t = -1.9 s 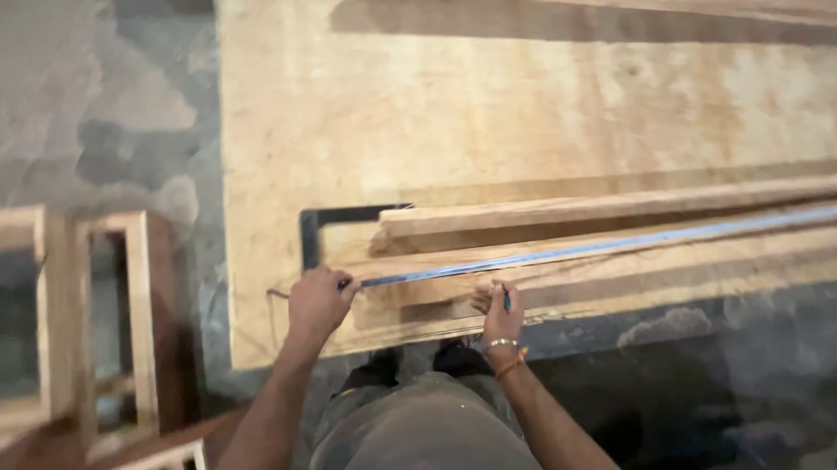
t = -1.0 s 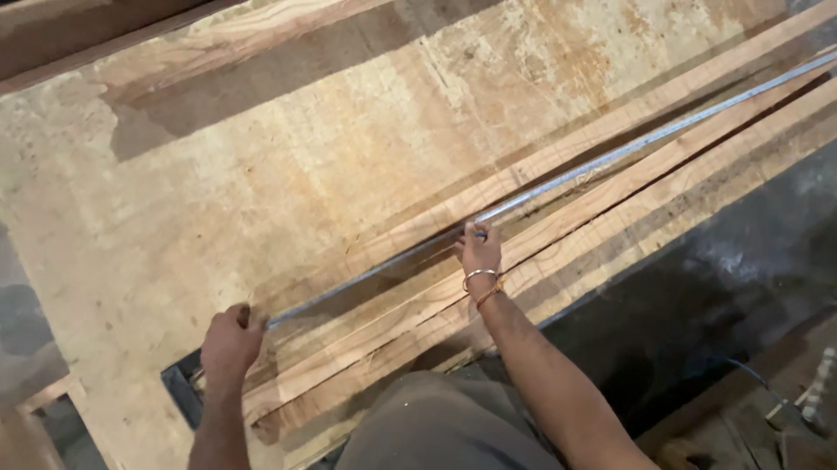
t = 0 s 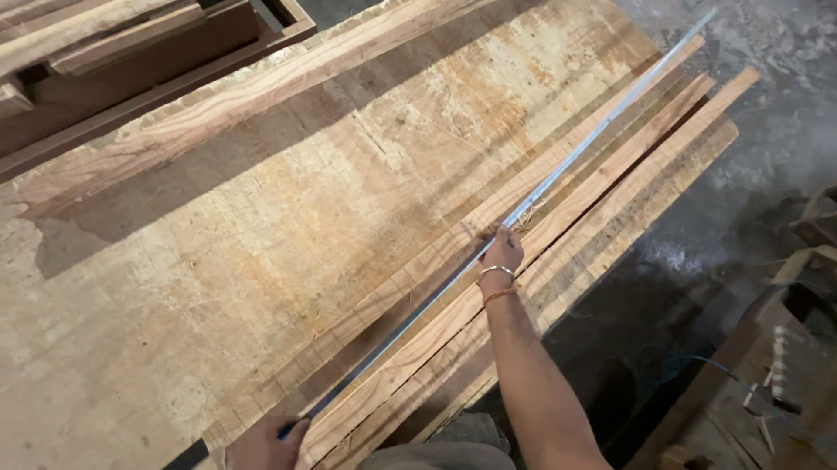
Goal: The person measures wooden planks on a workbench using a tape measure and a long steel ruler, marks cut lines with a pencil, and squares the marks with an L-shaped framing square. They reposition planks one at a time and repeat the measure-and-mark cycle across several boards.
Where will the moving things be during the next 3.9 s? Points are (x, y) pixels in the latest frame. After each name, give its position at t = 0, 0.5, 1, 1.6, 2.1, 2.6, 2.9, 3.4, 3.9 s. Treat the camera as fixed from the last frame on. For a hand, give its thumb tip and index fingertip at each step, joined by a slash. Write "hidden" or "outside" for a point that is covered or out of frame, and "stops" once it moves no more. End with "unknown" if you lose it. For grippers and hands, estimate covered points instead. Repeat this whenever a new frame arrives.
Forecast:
blue tape measure: (288, 430) (278, 400) (243, 392) (217, 387) (193, 435) (176, 455) outside outside outside
blue pencil: (510, 242) (493, 230) (473, 227) (418, 280) (314, 378) (297, 415) (295, 432) (236, 417) (233, 423)
left hand: (306, 421)/(298, 416) (298, 392)/(291, 391) (262, 387)/(261, 392) (231, 376)/(230, 374) (210, 417)/(205, 421) (194, 436)/(186, 444) (161, 462)/(156, 463) (164, 464)/(156, 464) (161, 469)/(152, 468)
right hand: (505, 218)/(492, 218) (486, 208)/(480, 215) (462, 209)/(458, 213) (406, 256)/(401, 255) (288, 383)/(287, 387) (271, 425)/(271, 423) (272, 446)/(274, 443) (224, 422)/(218, 422) (220, 424)/(214, 427)

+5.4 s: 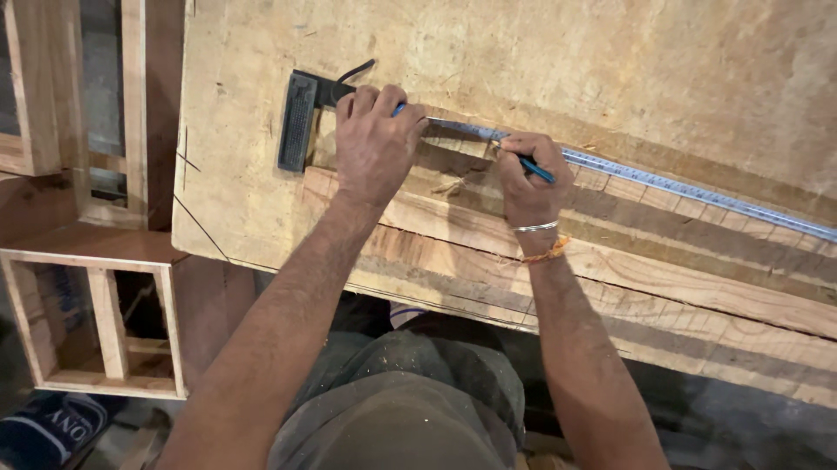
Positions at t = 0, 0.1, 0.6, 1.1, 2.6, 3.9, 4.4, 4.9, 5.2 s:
blue tape measure: (398, 111) (399, 110) (477, 201) (473, 205) (428, 178) stops
blue pencil: (530, 164) (531, 164) (554, 243) (591, 267) (589, 139) (520, 207) (517, 168) (522, 148) (510, 185)
black L-shaped try square: (310, 91) (310, 91) (310, 91) (310, 91) (281, 8) (485, 127) stops
wooden plank with saw marks: (654, 193) (654, 193) (654, 193) (654, 193) (763, 205) (744, 183) stops
left hand: (424, 124)/(422, 115) (425, 124)/(425, 116) (505, 212)/(494, 204) (497, 207)/(488, 204) (240, 19)/(193, 1) (486, 101)/(514, 76) stops
right hand: (509, 151)/(510, 147) (512, 151)/(512, 147) (546, 227)/(534, 214) (577, 249)/(563, 242) (573, 156)/(577, 130) (524, 186)/(525, 163) (513, 159)/(526, 139) (523, 133)/(530, 109) (511, 168)/(508, 153)

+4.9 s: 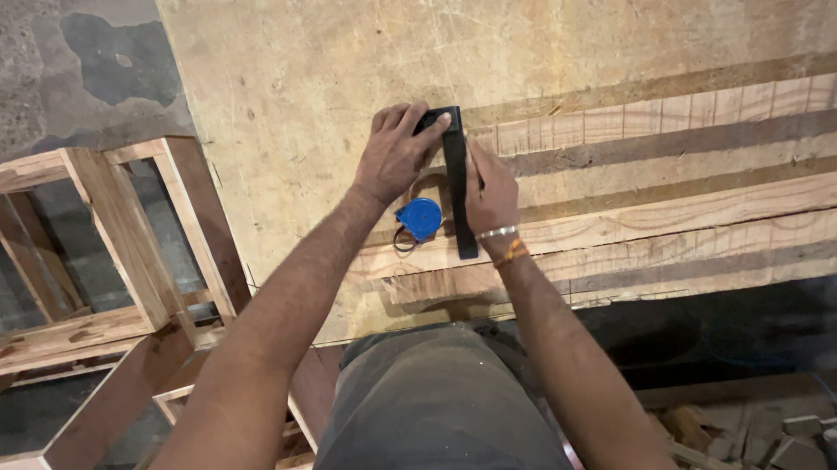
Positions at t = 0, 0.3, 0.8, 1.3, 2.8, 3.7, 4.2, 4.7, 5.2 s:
blue pencil: (476, 170) (480, 200) (484, 166) (473, 176) (473, 180) (530, 127) (408, 174) (457, 275) (442, 284)
black L-shaped try square: (454, 151) (455, 154) (454, 154) (454, 155) (454, 158) (303, 229) (317, 279) (379, 266) (395, 272)
wooden plank with saw marks: (654, 116) (654, 116) (654, 116) (654, 116) (654, 116) (674, 112) (598, 117) stops
left hand: (434, 144)/(445, 119) (435, 145)/(446, 120) (434, 147)/(445, 120) (435, 146)/(446, 119) (435, 147)/(445, 122) (264, 236)/(257, 215) (280, 290)/(271, 272) (354, 264)/(358, 246) (377, 267)/(385, 252)
right hand: (471, 159)/(468, 138) (475, 187)/(469, 176) (477, 160)/(473, 148) (477, 185)/(476, 167) (472, 180)/(471, 157) (500, 167)/(507, 134) (397, 216)/(399, 189) (447, 311)/(448, 290) (434, 310)/(432, 293)

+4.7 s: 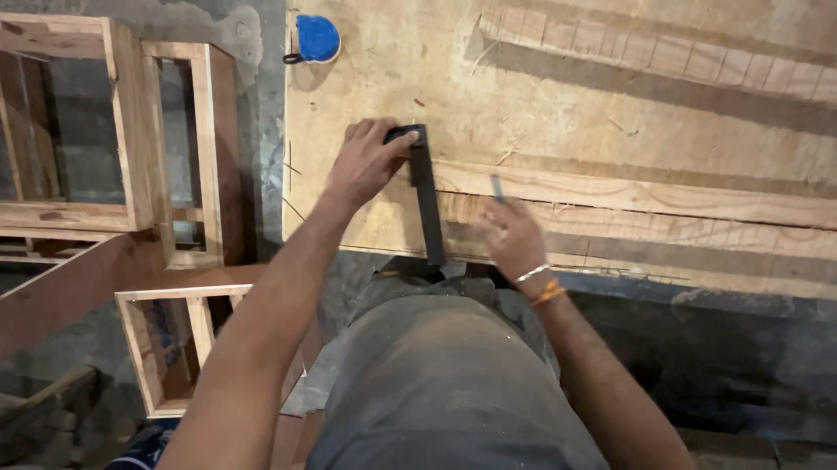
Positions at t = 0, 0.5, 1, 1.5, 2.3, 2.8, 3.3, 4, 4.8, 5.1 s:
blue pencil: (497, 191) (478, 200) (451, 210) (442, 205) (451, 209) (448, 189) (510, 172) (527, 148) (458, 259) (443, 257)
black L-shaped try square: (422, 170) (434, 182) (432, 181) (433, 181) (434, 181) (434, 183) (397, 161) (411, 204) (434, 207) (417, 208)
wooden plank with wavy grain: (628, 195) (628, 195) (628, 195) (628, 195) (628, 195) (628, 195) (613, 193) (526, 112) stops
left hand: (401, 158)/(413, 138) (419, 170)/(434, 153) (418, 167)/(430, 153) (418, 181)/(432, 155) (420, 171)/(432, 155) (419, 171)/(434, 154) (372, 144)/(382, 125) (386, 187)/(406, 172) (408, 201)/(429, 183) (396, 197)/(412, 183)
right hand: (478, 224)/(484, 204) (464, 223)/(466, 208) (448, 222)/(456, 200) (440, 217)/(448, 193) (448, 219)/(455, 200) (449, 199)/(453, 177) (478, 195)/(492, 176) (508, 155)/(510, 147) (420, 276)/(442, 256) (404, 281)/(427, 254)

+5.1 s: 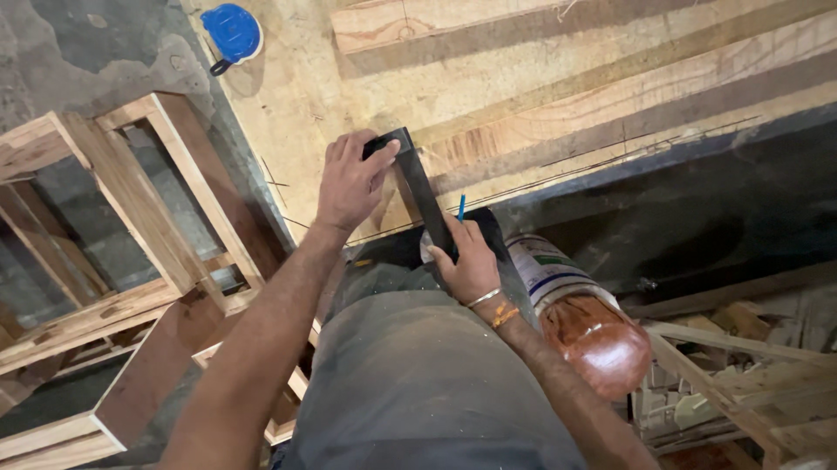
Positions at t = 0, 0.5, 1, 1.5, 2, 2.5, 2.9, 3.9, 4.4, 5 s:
blue pencil: (462, 209) (534, 196) (610, 188) (573, 152) (568, 150) (578, 169) (571, 154) (582, 173) (534, 155) (596, 110)
black L-shaped try square: (413, 170) (493, 144) (556, 129) (560, 125) (563, 119) (566, 124) (568, 120) (560, 121) (351, 88) (326, 80)
wooden plank with rough end: (628, 91) (628, 91) (628, 91) (628, 91) (628, 91) (628, 91) (628, 91) (628, 91) (628, 91) (831, 10)
left hand: (387, 167)/(396, 145) (469, 142)/(478, 116) (526, 122)/(538, 98) (528, 124)/(540, 98) (529, 124)/(543, 96) (528, 126)/(547, 94) (532, 121)/(546, 92) (527, 120)/(543, 91) (323, 106)/(306, 84) (467, 163)/(459, 125)
right hand: (432, 250)/(444, 213) (493, 222)/(513, 195) (605, 192)/(614, 169) (574, 164)/(580, 141) (569, 161)/(572, 133) (582, 186)/(572, 158) (571, 157)/(572, 129) (589, 184)/(576, 163) (528, 187)/(523, 158) (579, 111)/(580, 97)

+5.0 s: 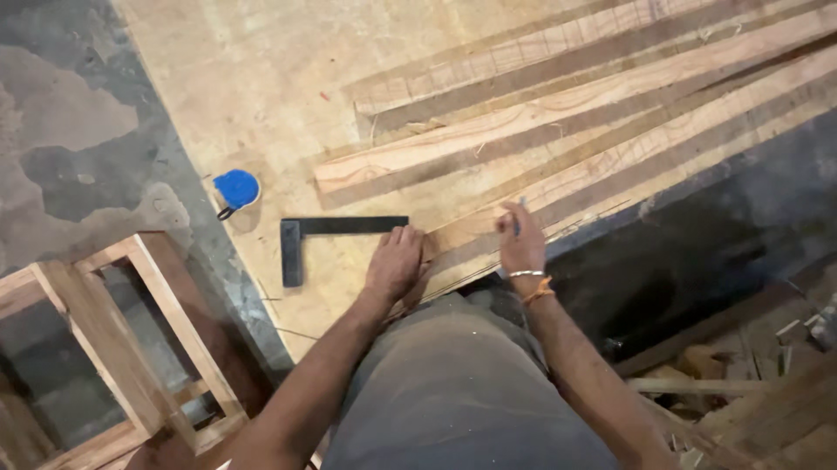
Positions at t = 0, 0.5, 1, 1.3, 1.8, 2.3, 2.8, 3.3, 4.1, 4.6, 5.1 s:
blue pencil: (518, 215) (638, 119) (653, 44) (678, 48) (680, 73) (676, 77) outside outside outside outside outside
wooden plank with saw marks: (602, 25) (602, 25) (602, 25) (602, 25) (602, 25) (602, 25) (602, 25) (596, 29) outside outside outside
wooden plank with wavy grain: (588, 95) (660, 35) (619, 65) (625, 73) (616, 115) (624, 107) (610, 13) (585, 11) outside outside outside
wooden plank with rough end: (621, 158) (666, 97) (656, 88) (656, 88) (656, 88) (646, 93) (634, 1) outside outside outside outside
left hand: (431, 266)/(420, 238) (409, 187)/(390, 150) (401, 173)/(380, 147) (406, 199)/(384, 169) (439, 217)/(427, 184) (435, 214)/(432, 183) (417, 113)/(410, 67) (419, 113)/(406, 70) (399, 71)/(392, 39) (394, 26)/outside outside
right hand: (506, 217)/(505, 207) (617, 129)/(622, 112) (642, 93)/(638, 57) (675, 104)/(679, 69) (686, 119)/(671, 88) (694, 106)/(681, 95) (704, 23)/(700, 9) (669, 31)/outside outside outside outside

